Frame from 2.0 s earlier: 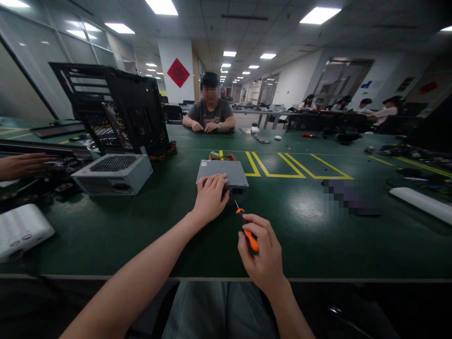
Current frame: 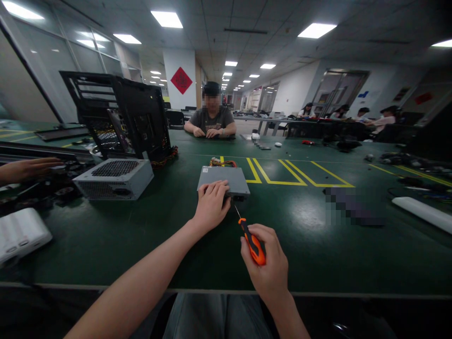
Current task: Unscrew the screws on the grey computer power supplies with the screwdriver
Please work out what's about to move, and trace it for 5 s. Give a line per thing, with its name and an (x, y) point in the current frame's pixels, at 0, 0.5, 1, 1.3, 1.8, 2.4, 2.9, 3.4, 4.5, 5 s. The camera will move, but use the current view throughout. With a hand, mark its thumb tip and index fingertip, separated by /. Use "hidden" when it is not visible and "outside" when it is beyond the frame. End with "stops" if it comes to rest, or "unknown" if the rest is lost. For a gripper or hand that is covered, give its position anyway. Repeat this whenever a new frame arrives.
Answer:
right hand: (247, 241)/(249, 232) (247, 242)/(245, 233) (249, 243)/(249, 230) (245, 243)/(244, 233) (246, 244)/(241, 238) (249, 241)/(253, 234) (244, 245)/(241, 239) (243, 244)/(242, 236) (250, 242)/(248, 229) (245, 245)/(241, 234)

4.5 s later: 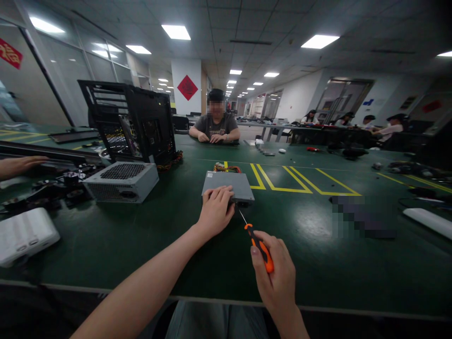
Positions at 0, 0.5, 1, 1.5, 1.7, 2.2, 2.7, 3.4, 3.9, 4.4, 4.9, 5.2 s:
orange and black screwdriver: (256, 243) (253, 244) (252, 245) (250, 247) stops
right hand: (255, 250)/(254, 236) (250, 252)/(246, 242) (248, 252)/(244, 246) (247, 254)/(243, 246) (245, 254)/(241, 248) (246, 253)/(242, 245) (245, 252)/(246, 239) (243, 252)/(245, 239) (246, 255)/(241, 246) (241, 254)/(241, 241) (243, 253)/(241, 246) (244, 255)/(240, 246)

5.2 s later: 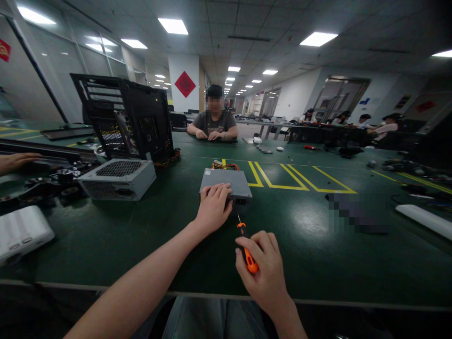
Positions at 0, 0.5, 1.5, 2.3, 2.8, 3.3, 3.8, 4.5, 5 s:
right hand: (241, 251)/(237, 242) (240, 249)/(241, 234) (243, 248)/(246, 234) (244, 248)/(241, 239) (239, 249)/(240, 234) (239, 248)/(235, 242) (238, 250)/(233, 243) (241, 251)/(238, 239) (241, 250)/(242, 238)

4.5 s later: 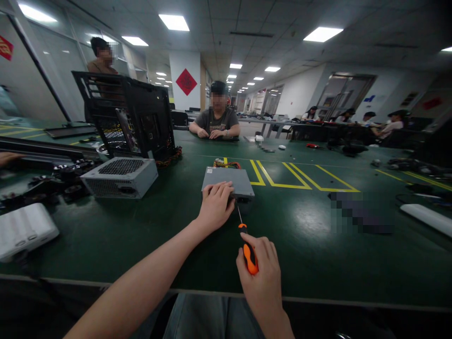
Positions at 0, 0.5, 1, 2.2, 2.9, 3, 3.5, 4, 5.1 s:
right hand: (244, 249)/(241, 237) (243, 248)/(245, 237) (247, 240)/(250, 229) (249, 247)/(244, 239) (250, 246)/(244, 239) (246, 246)/(244, 237) (248, 247)/(243, 237) (247, 247)/(244, 234) (243, 247)/(247, 231)

